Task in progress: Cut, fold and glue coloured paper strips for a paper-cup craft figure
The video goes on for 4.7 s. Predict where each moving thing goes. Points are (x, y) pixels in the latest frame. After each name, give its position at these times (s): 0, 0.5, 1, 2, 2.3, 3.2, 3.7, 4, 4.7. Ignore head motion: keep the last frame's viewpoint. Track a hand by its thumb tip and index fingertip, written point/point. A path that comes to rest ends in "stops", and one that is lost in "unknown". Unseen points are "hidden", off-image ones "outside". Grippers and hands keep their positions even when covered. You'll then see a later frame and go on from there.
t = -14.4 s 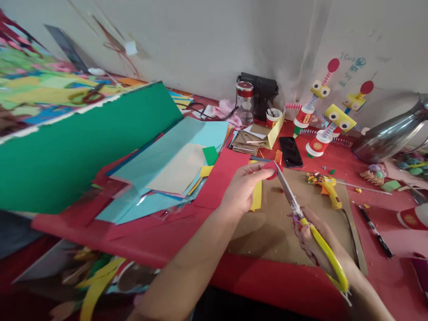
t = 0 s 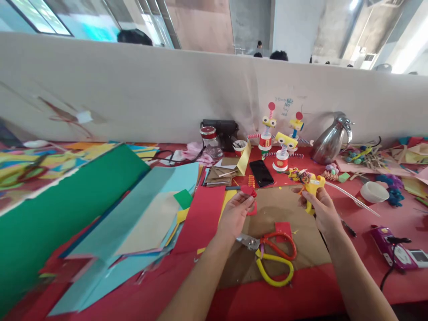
red paper circle: (247, 190) (259, 172) (264, 182) (266, 184) (266, 185) (266, 187) (256, 184) (258, 177) (283, 164)
small red paper coil: (253, 194) (261, 176) (267, 185) (268, 187) (269, 188) (270, 190) (258, 188) (265, 182) hidden
yellow hot glue gun: (312, 183) (335, 183) (312, 199) (309, 200) (308, 201) (309, 201) (302, 191) (297, 198) (296, 199)
left hand: (256, 198)/(247, 196) (262, 175)/(260, 174) (267, 185)/(266, 188) (267, 188)/(267, 189) (266, 189)/(267, 189) (268, 190)/(269, 191) (258, 187)/(254, 190) (266, 186)/(262, 182) (285, 172)/(284, 166)
right hand: (302, 189)/(304, 187) (328, 185)/(320, 195) (302, 203)/(298, 210) (298, 207)/(299, 214) (298, 208)/(300, 216) (300, 206)/(297, 210) (294, 191)/(300, 203) (296, 197)/(299, 201) (285, 170)/(281, 168)

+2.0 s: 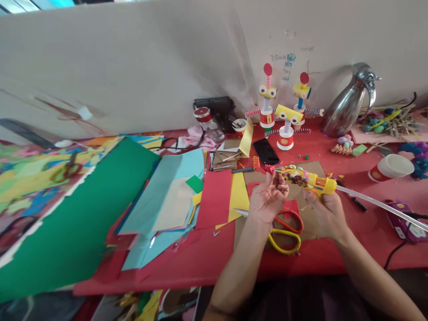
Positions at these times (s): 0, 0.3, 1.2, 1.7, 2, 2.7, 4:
red paper circle: (268, 168) (269, 168) (270, 170) (257, 170) (257, 162) (285, 143) (288, 95)
small red paper coil: (272, 170) (272, 171) (273, 174) (260, 173) (265, 168) hidden hidden
yellow hot glue gun: (317, 182) (316, 182) (316, 182) (310, 170) (304, 177) stops
left hand: (270, 171)/(270, 173) (269, 172)/(270, 173) (272, 173)/(271, 175) (260, 172)/(256, 175) (266, 172)/(262, 168) (288, 155)/(286, 148) (279, 109)/(279, 101)
right hand: (304, 191)/(304, 198) (304, 192)/(306, 200) (305, 191)/(303, 194) (300, 172)/(307, 183) (303, 178)/(306, 181) (287, 153)/(283, 150) (287, 105)/(289, 104)

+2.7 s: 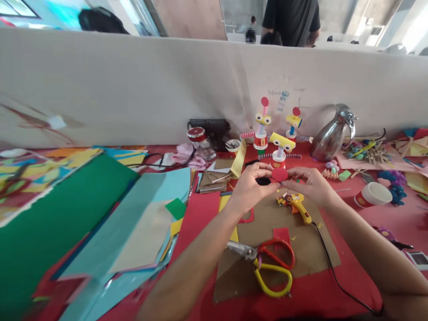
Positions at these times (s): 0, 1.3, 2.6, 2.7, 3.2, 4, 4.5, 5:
red paper circle: (280, 175) (283, 128) (279, 127) (280, 127) (283, 129) (287, 129) stops
left hand: (282, 185)/(280, 179) (273, 138)/(274, 130) (273, 138)/(271, 132) (273, 138)/(271, 131) (272, 139)/(269, 131) (252, 191)/(242, 186) (247, 231)/(231, 218) (247, 239)/(233, 221)
right hand: (281, 183)/(277, 179) (281, 135)/(283, 134) (282, 137)/(281, 131) (283, 137)/(282, 131) (293, 135)/(291, 131) (309, 111)/(316, 128) outside (402, 131)/(411, 107)

